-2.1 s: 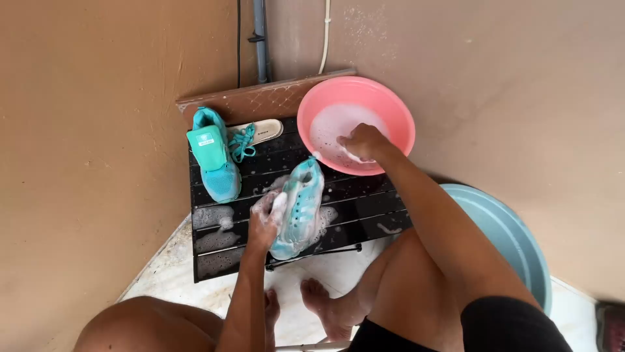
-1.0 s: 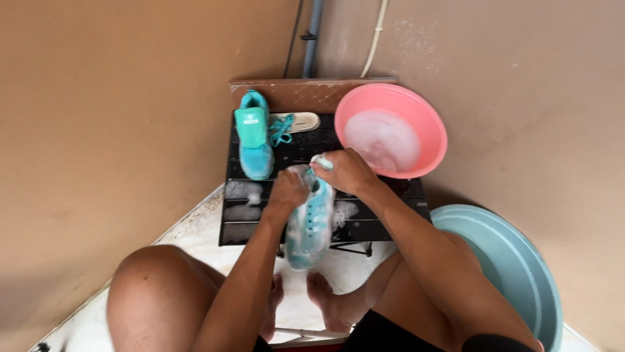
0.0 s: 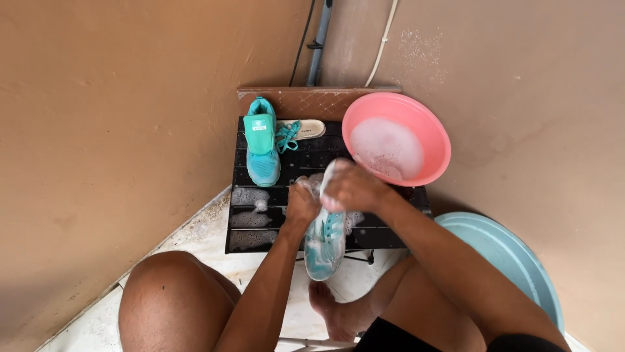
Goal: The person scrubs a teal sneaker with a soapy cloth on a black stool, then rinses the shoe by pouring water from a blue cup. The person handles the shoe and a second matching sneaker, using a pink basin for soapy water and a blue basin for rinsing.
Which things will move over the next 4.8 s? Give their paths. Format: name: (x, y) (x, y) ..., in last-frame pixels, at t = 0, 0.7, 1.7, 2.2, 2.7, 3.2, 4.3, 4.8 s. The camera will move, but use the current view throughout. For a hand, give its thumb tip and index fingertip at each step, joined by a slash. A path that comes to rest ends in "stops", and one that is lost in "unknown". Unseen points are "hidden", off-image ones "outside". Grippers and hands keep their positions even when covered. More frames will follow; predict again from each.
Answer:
soapy teal sneaker: (325, 235) (327, 233) (322, 237) (323, 229) (326, 227) (323, 222) (311, 215) (315, 207)
small soapy cloth: (329, 180) (341, 174) (342, 177) (329, 172) (330, 187) (374, 146) (325, 203) (318, 240)
left hand: (322, 192)/(316, 188) (320, 194)/(316, 190) (318, 194)/(315, 194) (312, 191)/(317, 186) (310, 192)/(315, 188) (324, 185)/(316, 175) (305, 195)/(301, 186) (300, 191)/(300, 183)
right hand: (319, 204)/(331, 198) (337, 179)/(340, 181) (334, 182)/(346, 180) (333, 170)/(328, 172) (332, 188)/(327, 183) (372, 145)/(369, 141) (327, 206)/(319, 203) (317, 245)/(314, 242)

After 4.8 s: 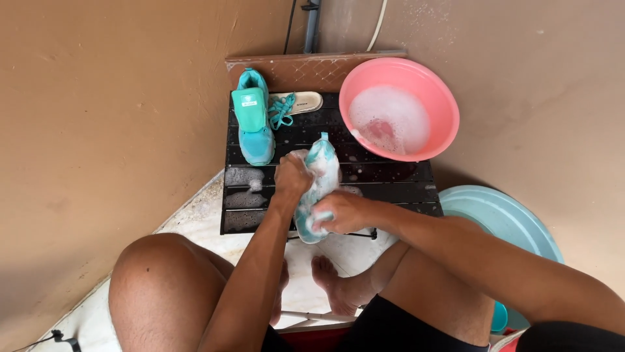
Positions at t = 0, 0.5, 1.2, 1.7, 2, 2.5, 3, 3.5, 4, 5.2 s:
small soapy cloth: (321, 221) (333, 189) (317, 217) (322, 188) (326, 192) (322, 227) (318, 191) (312, 217) (317, 222) (332, 175)
right hand: (320, 226)/(317, 223) (328, 200)/(325, 193) (314, 226)/(308, 226) (321, 199)/(315, 195) (323, 203)/(318, 200) (318, 228)/(308, 230) (316, 199)/(314, 195) (309, 222)/(300, 221) (311, 234)/(302, 228) (331, 184)/(322, 178)

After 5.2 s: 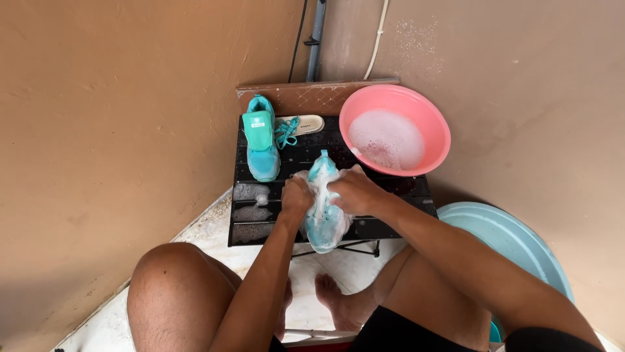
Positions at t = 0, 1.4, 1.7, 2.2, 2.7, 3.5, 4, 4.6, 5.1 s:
small soapy cloth: (334, 193) (323, 214) (316, 207) (329, 175) (329, 200) (320, 209) (326, 196) (328, 193) (323, 224)
left hand: (303, 181)/(300, 184) (307, 194)/(311, 183) (309, 187)/(303, 176) (308, 185)/(299, 174) (310, 183)/(301, 175) (316, 184)/(300, 177) (311, 184)/(304, 177) stops
right hand: (333, 201)/(324, 196) (325, 222)/(320, 224) (324, 217)/(312, 208) (329, 193)/(323, 186) (328, 202)/(320, 201) (317, 214)/(317, 210) (327, 204)/(319, 198) (329, 198)/(322, 195) (316, 224)/(305, 222)

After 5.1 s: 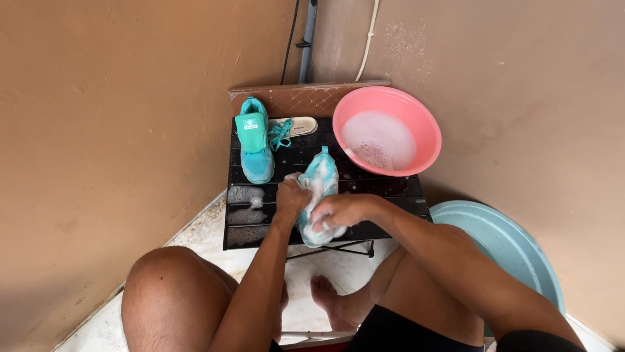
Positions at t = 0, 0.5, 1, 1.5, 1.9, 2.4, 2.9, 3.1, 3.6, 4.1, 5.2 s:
soapy teal sneaker: (318, 196) (317, 197) (311, 197) (314, 202) (309, 206) (304, 211) (313, 186) (326, 190) (320, 189) stops
small soapy cloth: (321, 225) (324, 194) (334, 175) (328, 184) (328, 196) (328, 198) (330, 174) (337, 170) (337, 177) (325, 181) (338, 179)
left hand: (307, 189)/(306, 180) (309, 188)/(307, 175) (303, 185)/(300, 168) (318, 176)/(322, 150) (327, 167)/(316, 146) (321, 174)/(312, 160) (308, 167)/(308, 123) (325, 168)/(324, 129) (305, 171)/(307, 134) (312, 164)/(315, 127) (313, 155)/(304, 125)
right hand: (314, 226)/(304, 224) (329, 203)/(319, 199) (338, 166)/(332, 167) (339, 175)/(332, 173) (346, 189)/(336, 186) (336, 186)/(326, 190) (340, 165)/(334, 173) (347, 164)/(337, 179) (354, 165)/(343, 169) (328, 169)/(340, 191) (353, 169)/(337, 174)

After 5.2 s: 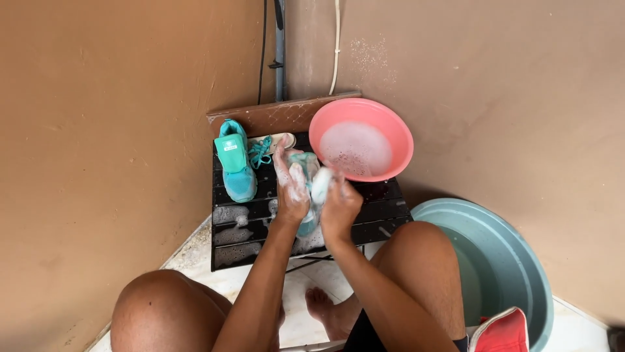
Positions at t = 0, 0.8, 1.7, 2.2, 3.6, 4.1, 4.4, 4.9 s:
soapy teal sneaker: (306, 194) (300, 191) (307, 194) (310, 195) (298, 179) (310, 180) stops
small soapy cloth: (321, 185) (317, 192) (329, 190) (331, 172) (314, 195) (327, 170) (330, 170) (324, 172)
left hand: (294, 164)/(284, 137) (274, 173)/(273, 145) (299, 185)/(287, 147) (314, 205)/(317, 156) (285, 163)/(285, 169) (287, 172)/(295, 172) (289, 174)/(298, 170) (311, 172)/(311, 169)
right hand: (334, 173)/(320, 180) (329, 177)/(321, 187) (338, 176)/(331, 194) (341, 166)/(335, 175) (321, 184)/(317, 193) (334, 157)/(331, 170) (325, 157)/(327, 176) (314, 171)/(323, 186)

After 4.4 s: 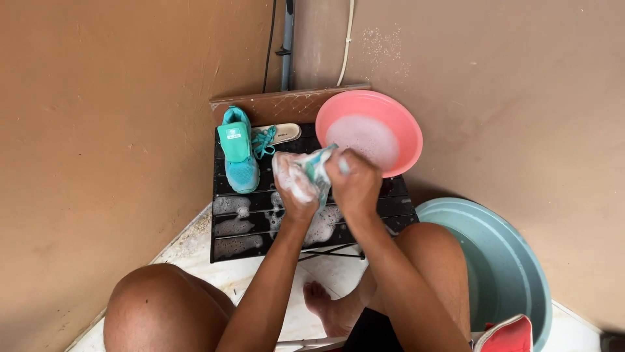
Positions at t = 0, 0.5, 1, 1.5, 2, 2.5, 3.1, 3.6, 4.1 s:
soapy teal sneaker: (314, 171) (315, 170) (334, 180) (310, 173) (294, 172) (293, 172) (302, 190) (313, 191) (311, 194)
small soapy cloth: (337, 164) (331, 166) (346, 163) (319, 190) (321, 195) (319, 188) (330, 195) (340, 195) (338, 190)
left hand: (295, 167)/(303, 162) (318, 165)/(318, 162) (328, 172)/(329, 169) (297, 155)/(296, 161) (288, 148)/(268, 147) (289, 159)/(270, 163) (289, 197)/(272, 186) (313, 192)/(301, 180) (305, 196)/(305, 187)
right hand: (332, 150)/(334, 170) (322, 165)/(330, 181) (341, 158)/(354, 171) (319, 180)/(328, 195) (330, 183)/(326, 195) (312, 185)/(312, 186) (328, 196)/(334, 186) (350, 190)/(346, 188) (349, 187)/(342, 183)

